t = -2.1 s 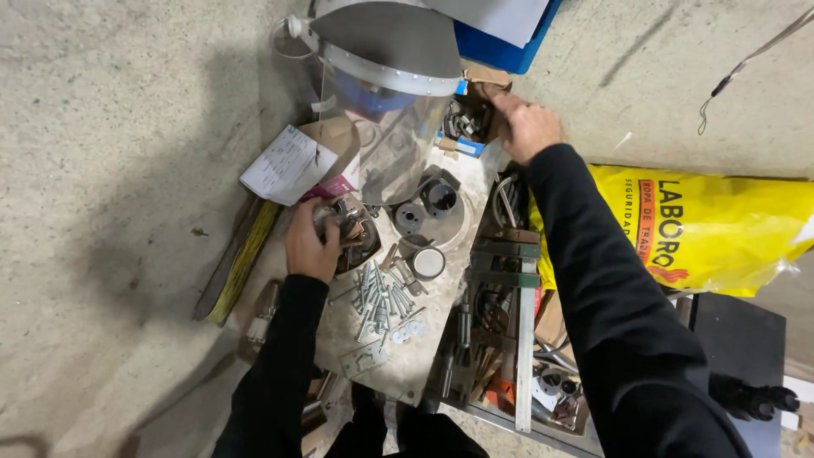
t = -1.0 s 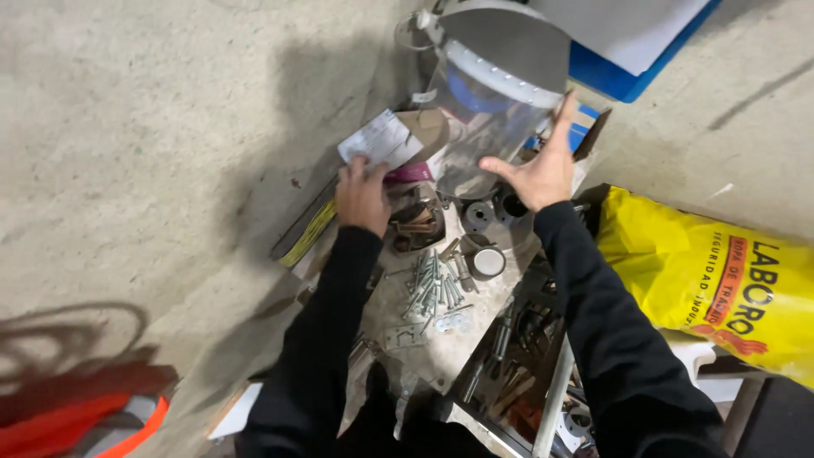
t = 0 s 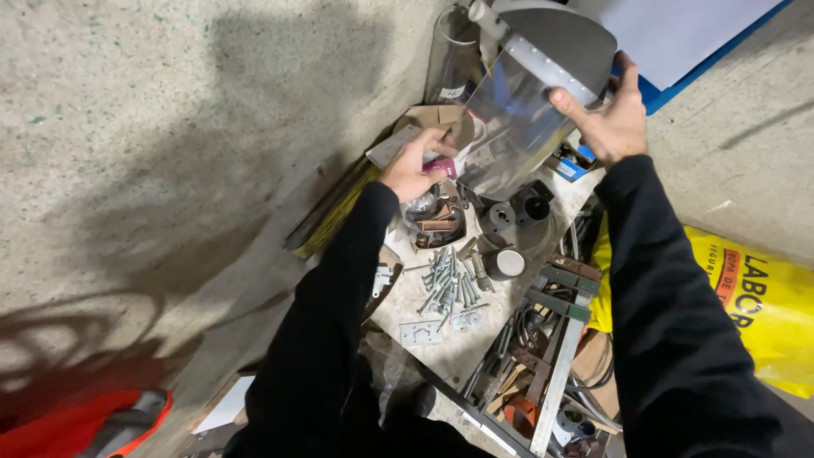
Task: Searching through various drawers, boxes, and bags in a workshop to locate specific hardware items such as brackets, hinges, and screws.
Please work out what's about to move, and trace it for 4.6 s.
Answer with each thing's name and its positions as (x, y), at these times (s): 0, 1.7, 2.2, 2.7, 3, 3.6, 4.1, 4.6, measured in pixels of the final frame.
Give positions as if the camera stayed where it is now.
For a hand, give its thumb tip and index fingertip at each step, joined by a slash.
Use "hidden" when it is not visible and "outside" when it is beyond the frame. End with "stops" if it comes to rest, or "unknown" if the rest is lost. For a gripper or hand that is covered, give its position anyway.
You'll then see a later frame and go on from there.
clear face shield with grey top: (537, 83) (348, 246) (340, 234) (331, 221) (326, 212) (442, 79) (491, 146) (518, 173)
open cardboard box of brackets: hidden (504, 116) (520, 109) (522, 93) (516, 106) (516, 106) (516, 106) hidden
left hand: (444, 175)/(450, 142) (271, 286)/(284, 274) unknown
right hand: (551, 102)/(621, 57) (500, 172)/(499, 173) (509, 165)/(510, 143) (520, 140)/(527, 99) (540, 156)/(557, 122) (548, 345)/(551, 331) (520, 339)/(491, 337) (530, 234)/(513, 218)

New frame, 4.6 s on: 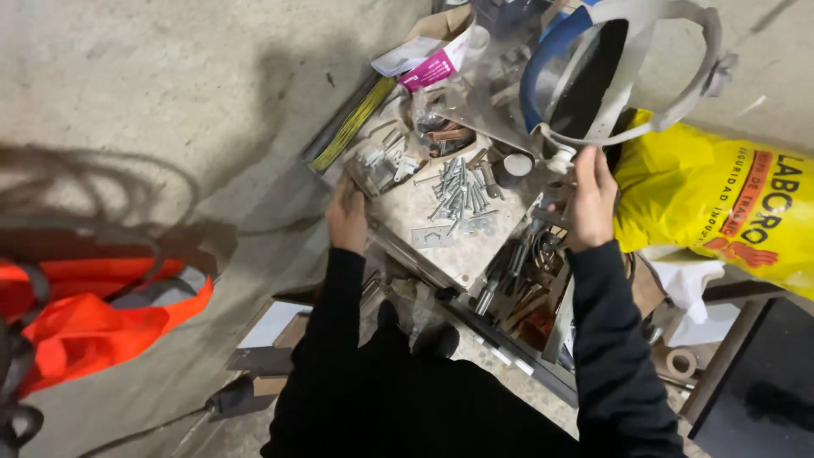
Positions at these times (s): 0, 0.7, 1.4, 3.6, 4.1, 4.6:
clear face shield with grey top: (585, 83) (607, 36) (542, 102) hidden hidden hidden
dark grey drawer with film rolls: hidden (515, 369) (515, 369) (578, 389) (578, 334) (578, 334)
left hand: (360, 194)/(346, 177) (398, 257)/(392, 240) (490, 358)/(505, 390) (491, 181)/(486, 177) unknown
right hand: (594, 148)/(576, 140) (605, 107)/(641, 84) (536, 401)/(557, 373) (535, 416)/(541, 413) (553, 340)/(546, 342) (542, 351)/(527, 336)

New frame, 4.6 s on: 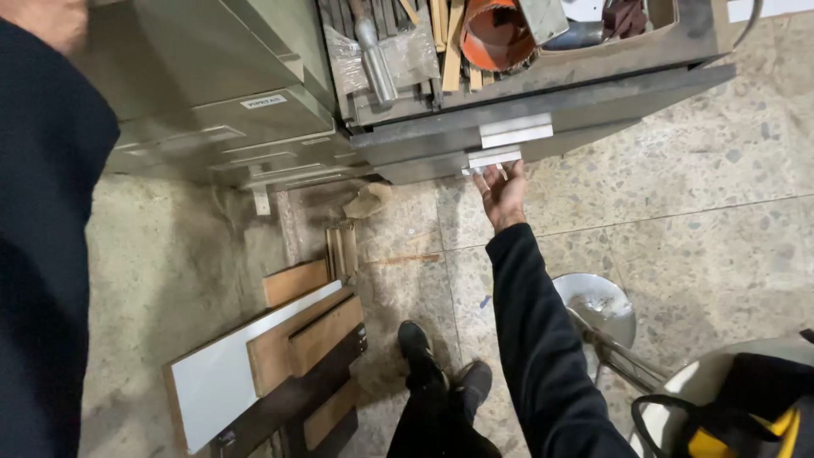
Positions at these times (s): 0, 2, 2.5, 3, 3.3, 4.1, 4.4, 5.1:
small white metal bracket: hidden hidden hidden (483, 334) (513, 331) (532, 265) (527, 250) (544, 240)
olive metal drawer with packages: hidden (172, 180) (217, 312) stops
stack of flat product packages: hidden (158, 153) (158, 153) (257, 182) (262, 170) (250, 144) (242, 140) (230, 137)
right hand: (521, 163)/(499, 157) (292, 258)/(296, 236) (454, 324)/(414, 320) (481, 318)/(464, 312) (515, 318)/(496, 304) (525, 249)/(506, 245) (516, 233)/(499, 234) (533, 225)/(515, 220)

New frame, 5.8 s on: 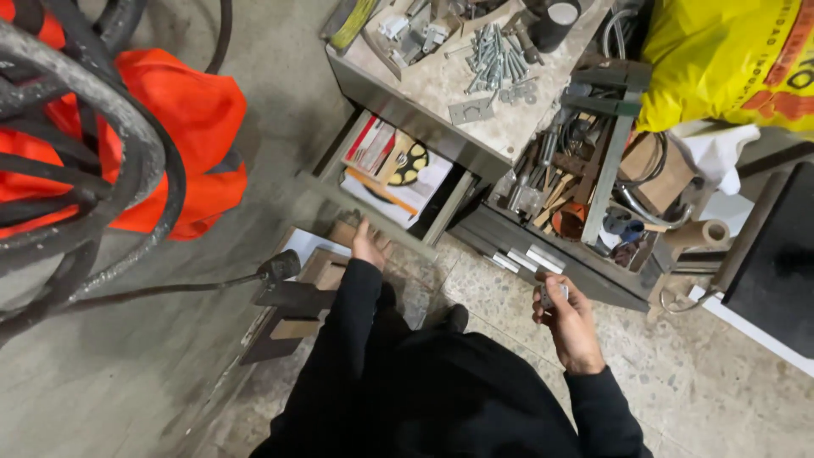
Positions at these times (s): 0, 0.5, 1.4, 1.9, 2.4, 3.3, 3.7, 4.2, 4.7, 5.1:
small white metal bracket: (553, 295) (568, 318) (591, 338) (567, 301) (561, 313) (616, 329) (662, 329) (695, 251) (700, 199) (711, 172)
olive metal drawer with packages: (388, 184) (391, 152) (393, 138) (393, 138) (393, 138) hidden hidden hidden hidden hidden
olive metal drawer with edging coils: hidden (405, 191) (390, 169) (387, 199) (376, 190) hidden hidden hidden hidden hidden
yellow Laboro plastic bag: (731, 64) (731, 64) (731, 64) (731, 64) (731, 64) (731, 64) (731, 64) (731, 64) (731, 64) outside
left hand: (362, 218)/(369, 216) (373, 168)/(393, 165) (367, 177)/(391, 180) (360, 242)/(375, 245) (410, 223)/(419, 217) (609, 293)/(640, 333) (657, 294)/(677, 334) (694, 222)/(705, 264) (699, 169)/(715, 202) (705, 148)/(725, 171)
right hand: (554, 282)/(541, 279) (567, 304)/(554, 301) (592, 331)/(578, 327) (580, 286)/(555, 284) (577, 300)/(547, 295) (701, 344)/(704, 309) (734, 337)/(735, 302) (780, 232)/(782, 200) outside outside

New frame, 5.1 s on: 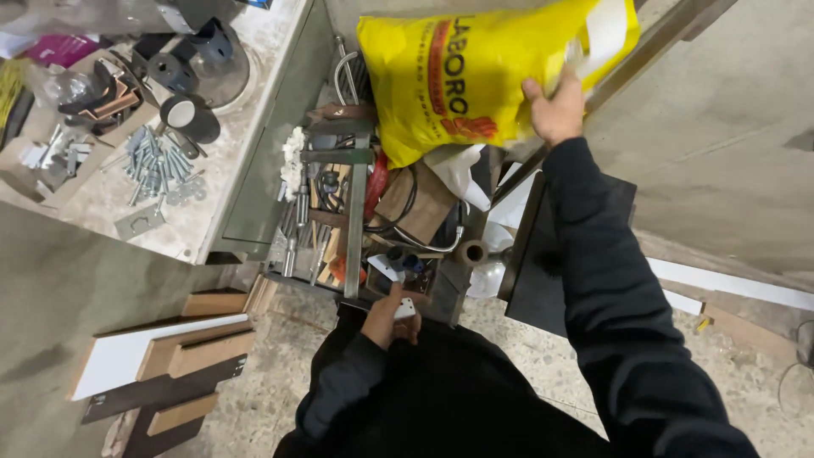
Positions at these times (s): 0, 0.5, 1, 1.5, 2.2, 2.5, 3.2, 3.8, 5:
small white metal bracket: (404, 309) (393, 268) (406, 297) (394, 300) (367, 309) (370, 294) hidden hidden hidden
yellow Laboro plastic bag: (483, 76) (503, 113) (529, 165) (535, 206) (436, 186) (406, 131) (418, 61) (419, 97) (417, 120)
brown sandpaper sheet: (416, 204) (416, 204) (416, 204) (416, 204) (416, 204) (416, 204) (416, 204) (416, 204) (436, 214)
left hand: (395, 286)/(426, 303) (383, 249)/(409, 255) (420, 294)/(420, 285) (414, 297)/(410, 283) (386, 308)/(382, 305) (395, 293)/(388, 277) (424, 163)/(407, 148) (375, 103)/(363, 98) (420, 198)/(404, 190)

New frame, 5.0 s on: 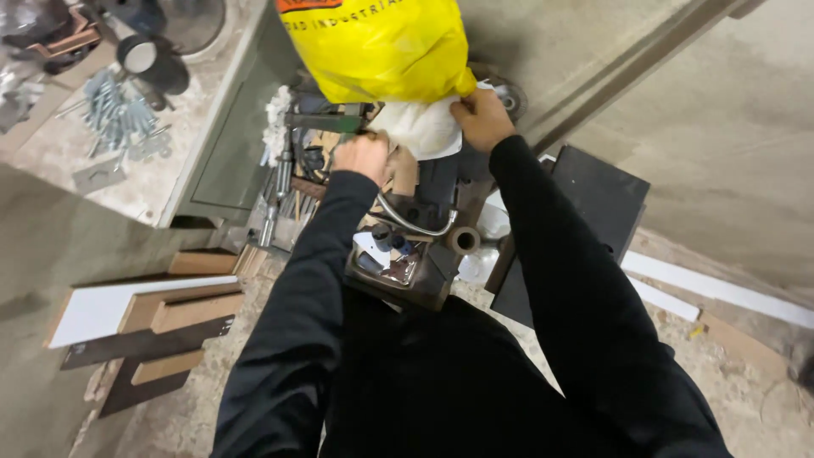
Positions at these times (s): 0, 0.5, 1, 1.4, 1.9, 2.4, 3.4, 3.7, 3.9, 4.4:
small white metal bracket: hidden hidden hidden hidden hidden hidden (276, 309) (284, 299) (305, 292) (296, 328)
brown sandpaper sheet: (397, 165) (390, 141) (377, 137) (377, 134) (366, 132) (373, 129) (393, 164) stops
black sandpaper sheet: (439, 181) (439, 181) (467, 148) (470, 151) (432, 134) (425, 134) (461, 145) (452, 163) stops
left hand: (397, 159)/(381, 149) (389, 140)/(385, 123) (376, 149)/(372, 129) (383, 149)/(377, 131) (381, 146)/(375, 133) (400, 147)/(375, 135) (294, 288)/(285, 288) (299, 297)/(300, 279) (305, 296)/(314, 273) (281, 320)/(309, 298)
right hand: (452, 106)/(454, 105) (451, 110)/(453, 108) (466, 169)/(497, 143) (465, 138)/(481, 128) (442, 99)/(427, 98) (446, 101)/(433, 97) (478, 155)/(500, 147) (497, 170)/(509, 158) (493, 216)/(500, 204) (426, 278)/(431, 257)

